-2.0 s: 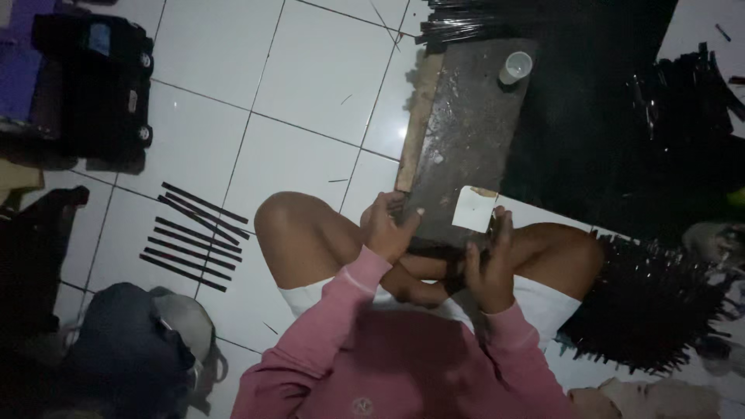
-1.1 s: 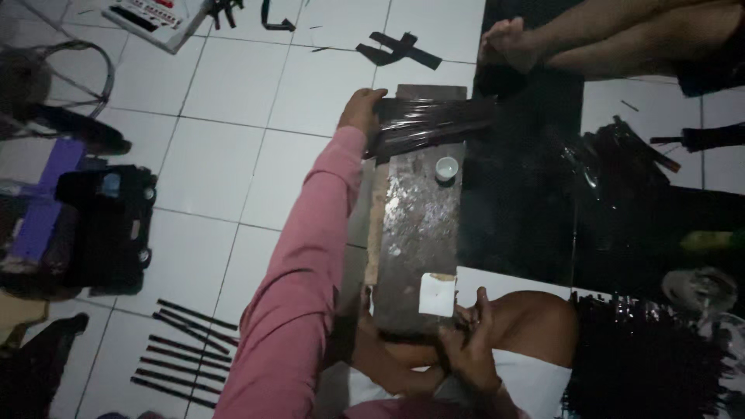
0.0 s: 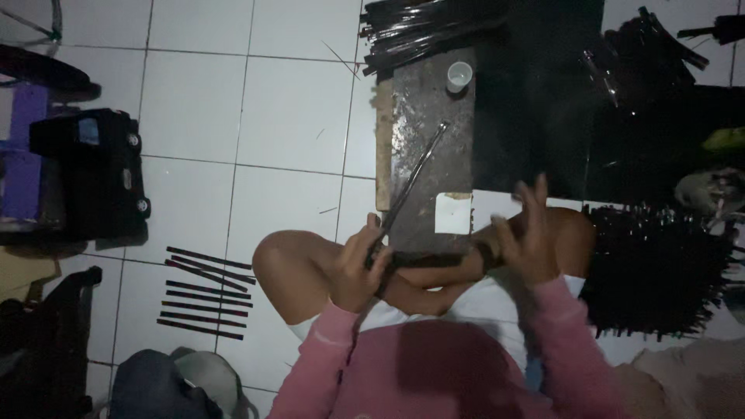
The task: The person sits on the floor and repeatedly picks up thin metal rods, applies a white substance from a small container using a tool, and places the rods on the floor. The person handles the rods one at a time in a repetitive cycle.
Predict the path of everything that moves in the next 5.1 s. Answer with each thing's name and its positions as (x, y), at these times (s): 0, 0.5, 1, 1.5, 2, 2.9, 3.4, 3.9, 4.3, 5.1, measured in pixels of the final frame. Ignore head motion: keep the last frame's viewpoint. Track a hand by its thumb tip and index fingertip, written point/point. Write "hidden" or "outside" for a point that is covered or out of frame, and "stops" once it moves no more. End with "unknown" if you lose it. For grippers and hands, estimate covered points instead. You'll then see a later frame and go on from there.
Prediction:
thin glossy black strip: (413, 180) (421, 187) (425, 189) (425, 190) (425, 188) (425, 187) (429, 186) (423, 189) (409, 188) (209, 242)
left hand: (386, 247)/(380, 229) (394, 257)/(396, 245) (400, 259)/(404, 250) (399, 262)/(404, 257) (397, 261)/(403, 258) (395, 260)/(409, 262) (383, 258)/(403, 260) (395, 259)/(405, 268) (378, 258)/(387, 256) (259, 251)/(262, 252)
right hand: (495, 218)/(522, 184) (461, 96)/(463, 73) (455, 86)/(462, 68) (491, 72)/(488, 68) (459, 132)/(458, 137) (420, 245)/(409, 224) (412, 266)/(401, 250) (448, 171)/(441, 155) (441, 223)/(431, 210) (518, 194)/(530, 188)

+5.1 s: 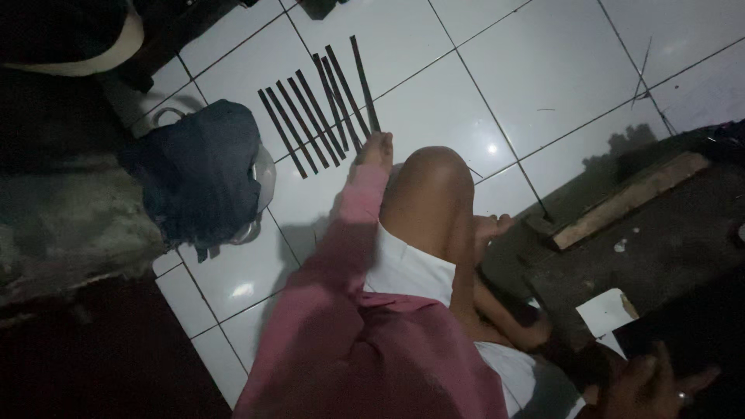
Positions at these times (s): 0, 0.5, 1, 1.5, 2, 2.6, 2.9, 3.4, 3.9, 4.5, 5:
thin glossy black strip: hidden hidden hidden hidden (744, 122) (589, 264) (580, 270) (584, 281) (580, 277) (572, 273) (593, 280)
left hand: (389, 137)/(386, 139) (389, 135)/(384, 136) (502, 102)/(509, 81) (687, 137)/(689, 122) (736, 119)/(728, 117) (521, 275)/(527, 261) (507, 280)/(511, 265) (506, 293)/(505, 296) (502, 287)/(503, 287) (496, 286)/(499, 287) (509, 292)/(508, 305)
right hand: (652, 353)/(651, 352) (645, 342)/(652, 342) (619, 344)/(636, 331) (609, 376)/(629, 365) (609, 370)/(633, 359) (621, 366)/(645, 353) (714, 288)/outside (730, 237)/outside outside (687, 301)/(681, 284) (540, 311)/(544, 290)

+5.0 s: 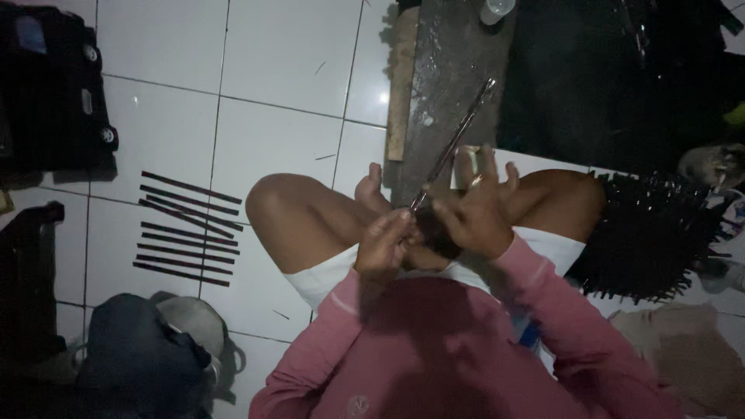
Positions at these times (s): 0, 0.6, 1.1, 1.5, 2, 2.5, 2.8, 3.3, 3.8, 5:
thin glossy black strip: (452, 144) (458, 144) (455, 141) (450, 144) (162, 135) (196, 167) (192, 174) stops
thin glossy black strip: hidden hidden hidden hidden hidden hidden hidden hidden outside (445, 154)
left hand: (404, 216)/(417, 222) (406, 215)/(418, 219) (409, 215)/(418, 217) (399, 215)/(408, 215) (188, 194)/(187, 187) (252, 181)/(249, 189) (236, 174)/(227, 167) outside outside (392, 216)/(393, 205)
right hand: (437, 205)/(427, 188) (435, 209)/(425, 191) (443, 199)/(431, 180) (502, 95)/(496, 78) (549, 126)/(544, 115) (544, 136)/(549, 112) (530, 161)/(542, 138) (506, 181)/(511, 154) (516, 187)/(522, 162) (493, 25)/outside

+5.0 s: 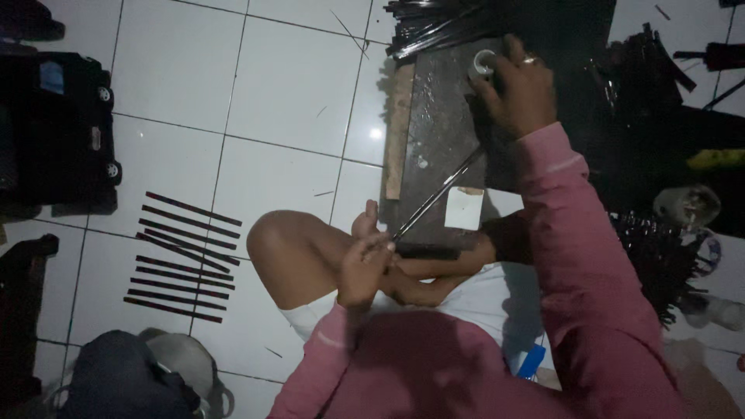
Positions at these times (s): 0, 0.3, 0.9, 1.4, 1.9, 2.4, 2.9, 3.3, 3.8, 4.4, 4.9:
thin glossy black strip: (438, 193) (439, 195) (441, 197) (441, 199) (445, 195) (449, 194) (449, 193) (447, 195) (312, 205) (188, 197) (191, 200)
left hand: (388, 251)/(389, 240) (393, 249)/(394, 245) (393, 253)/(396, 249) (395, 260)/(397, 253) (392, 257)/(398, 257) (393, 257)/(405, 262) (391, 253)/(406, 257) (398, 257)/(406, 257) (289, 259)/(299, 248) (249, 215)/(245, 213) (249, 210)/(243, 205)
right hand: (479, 83)/(487, 57) (471, 77)/(481, 66) (530, 57)/(517, 74) (502, 156)/(489, 146) (461, 203)/(452, 194) (428, 249)/(417, 234) (414, 268)/(404, 250) (479, 174)/(478, 159) (530, 159)/(532, 142) (538, 189)/(539, 182) (513, 203)/(519, 189)

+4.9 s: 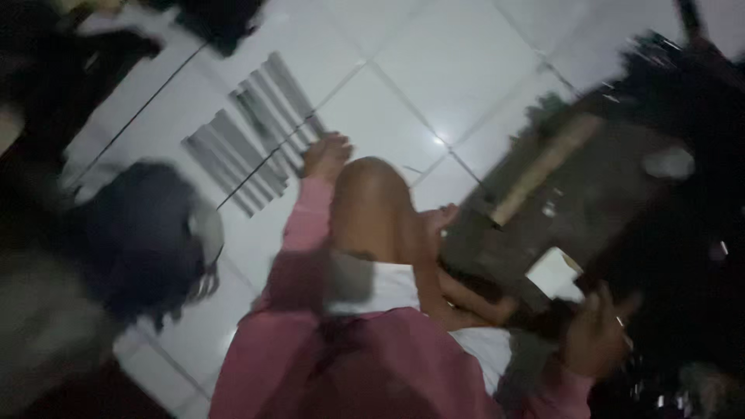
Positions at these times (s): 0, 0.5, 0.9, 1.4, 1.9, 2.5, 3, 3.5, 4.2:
thin glossy black strip: hidden hidden (661, 107) (629, 207) (554, 224) (550, 230) (547, 233) stops
left hand: (344, 143)/(340, 135) (570, 107)/(576, 86) (589, 87)/(591, 78) (504, 207)/(502, 204) (462, 242)/(465, 238) (464, 256)/(464, 258) (462, 258)/(461, 260) (461, 257)/(461, 257) (460, 257)/(457, 223)
right hand: (593, 303)/(602, 293) (530, 268)/(565, 250) (529, 267)/(573, 252) (569, 292)/(626, 290) (645, 196)/(678, 178) (650, 173)/(667, 167) (645, 213)/(627, 214) (603, 220)/(594, 215) (509, 263)/(510, 246)

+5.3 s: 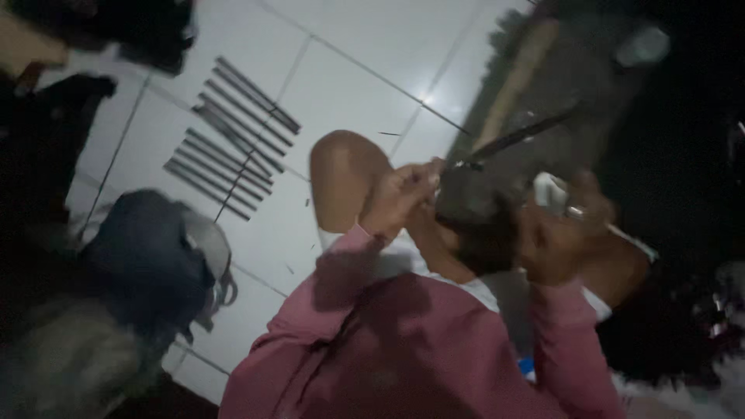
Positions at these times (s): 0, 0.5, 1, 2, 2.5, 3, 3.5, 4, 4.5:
thin glossy black strip: (512, 137) (243, 49) (254, 73) (279, 75) stops
thin glossy black strip: hidden hidden hidden hidden outside (538, 120) (525, 147) stops
left hand: (435, 177)/(440, 172) (280, 79)/(284, 77) (308, 104)/(308, 106) (562, 14)/outside outside (457, 167)/(462, 167) (451, 203)/(453, 199) (453, 207)/(455, 208) (453, 205)/(455, 206)
right hand: (522, 210)/(523, 187) (550, 215)/(552, 205) (550, 210)/(553, 203) (585, 255)/(604, 238) (583, 252)/(602, 235) (594, 229)/(614, 210) (629, 79)/(659, 47) (629, 67)/(657, 44) (648, 68)/(661, 59)

